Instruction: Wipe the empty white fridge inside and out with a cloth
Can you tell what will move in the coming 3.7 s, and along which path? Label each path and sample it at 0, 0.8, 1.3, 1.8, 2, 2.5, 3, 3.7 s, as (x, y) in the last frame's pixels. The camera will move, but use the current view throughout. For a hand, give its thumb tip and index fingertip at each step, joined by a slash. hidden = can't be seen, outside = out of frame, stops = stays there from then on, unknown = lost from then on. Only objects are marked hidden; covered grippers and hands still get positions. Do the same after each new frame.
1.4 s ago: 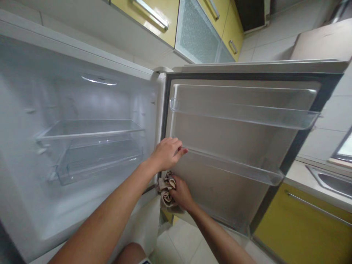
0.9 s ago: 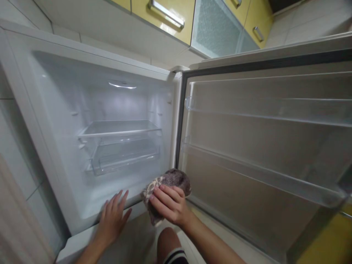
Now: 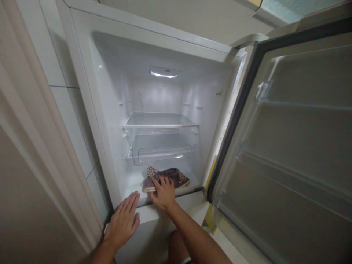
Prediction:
brown and cream patterned cloth: (167, 178) (170, 186) (173, 190) (173, 192) (155, 184) (161, 195) (122, 190) (165, 52)
left hand: (137, 212)/(139, 195) (171, 183)/(167, 174) (161, 178)/(155, 168) (165, 186)/(165, 180) (144, 186)/(147, 171) (172, 199)/(171, 194) (114, 192)/(106, 187) (183, 49)/(186, 21)
right hand: (150, 193)/(151, 178) (180, 200)/(180, 196) unknown

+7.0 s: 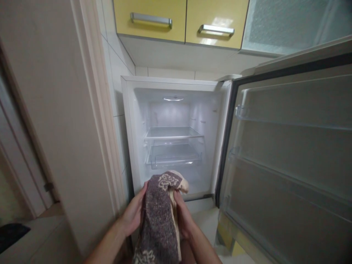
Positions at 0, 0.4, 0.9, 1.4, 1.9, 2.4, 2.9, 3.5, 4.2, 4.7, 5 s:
brown and cream patterned cloth: (160, 218) (157, 212) (145, 233) (155, 226) (153, 201) (161, 229) (163, 225) (150, 215) (148, 218) (151, 216) (157, 216)
left hand: (151, 185)/(157, 184) (161, 201)/(153, 188) (152, 203)/(151, 200) (137, 200)/(138, 196) (122, 161)/(142, 163) (134, 204)/(141, 196) (130, 202)/(134, 192) (119, 192)/(112, 183) (116, 190)/(111, 187) (115, 184)/(123, 190) (119, 194)/(122, 192)

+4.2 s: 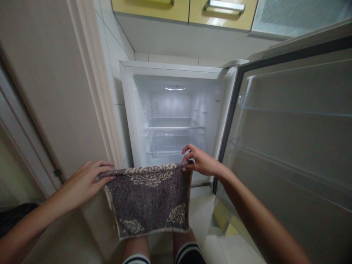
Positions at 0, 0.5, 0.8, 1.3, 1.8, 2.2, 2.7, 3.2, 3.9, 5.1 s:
brown and cream patterned cloth: (149, 199) (151, 198) (156, 198) (155, 217) (149, 204) (146, 225) (153, 220) (184, 198) (162, 187) (191, 188)
left hand: (118, 174)/(113, 171) (117, 169)/(125, 174) (121, 177)/(124, 177) (128, 200)/(133, 206) (119, 204)/(109, 195) (127, 214)/(126, 210) (151, 199)/(150, 198) (159, 198)/(160, 194) (144, 207)/(149, 196) (185, 184)/(189, 173)
right hand: (183, 169)/(183, 167) (185, 150)/(182, 152) (186, 153)/(185, 156) (180, 172)/(171, 183) (178, 184)/(185, 171) (180, 207)/(180, 199) (158, 195)/(158, 198) (183, 198)/(185, 186) (157, 201)/(157, 192) (195, 225)/(196, 206)

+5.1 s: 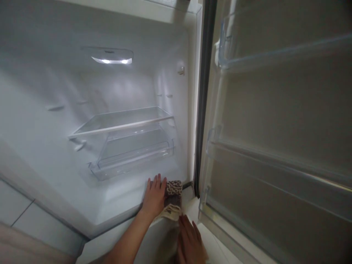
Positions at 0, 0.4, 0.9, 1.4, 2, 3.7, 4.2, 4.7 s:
brown and cream patterned cloth: (169, 198) (180, 195) (136, 217) (135, 212) (104, 236) outside (137, 9) (148, 10)
left hand: (162, 196)/(165, 179) (172, 190)/(176, 175) (127, 214)/(139, 191) (145, 202)/(148, 186) (106, 232)/(124, 212) (120, 100)/(112, 69) outside outside
right hand: (181, 244)/(178, 222) (175, 251)/(170, 239) (174, 205)/(169, 195) (167, 186)/(167, 178) stops

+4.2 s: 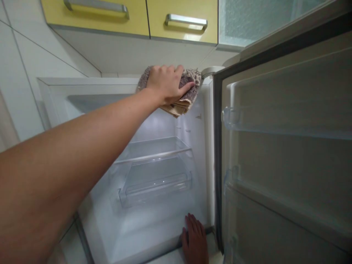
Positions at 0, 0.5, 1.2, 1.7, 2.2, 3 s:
brown and cream patterned cloth: (172, 88) (178, 88) (181, 80) (191, 92) (195, 109) (200, 150)
left hand: (198, 82)/(186, 74) (199, 81)/(192, 69) (191, 87)/(199, 80) (202, 102)/(209, 99) (208, 119)/(211, 116) (209, 159)/(215, 151)

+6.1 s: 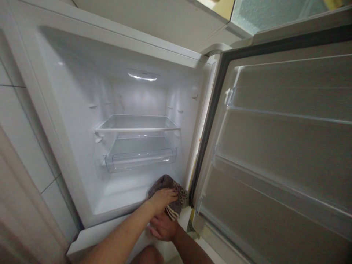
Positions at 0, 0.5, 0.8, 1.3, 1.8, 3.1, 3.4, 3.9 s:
brown and cream patterned cloth: (169, 194) (124, 193) (139, 201) (83, 236) hidden (106, 207) (124, 186) hidden
left hand: (167, 205)/(176, 197) (134, 196)/(133, 186) (131, 215)/(147, 195) (83, 253)/(81, 227) unknown
right hand: (147, 232)/(145, 218) (165, 194)/(166, 184) (168, 197)/(166, 185) stops

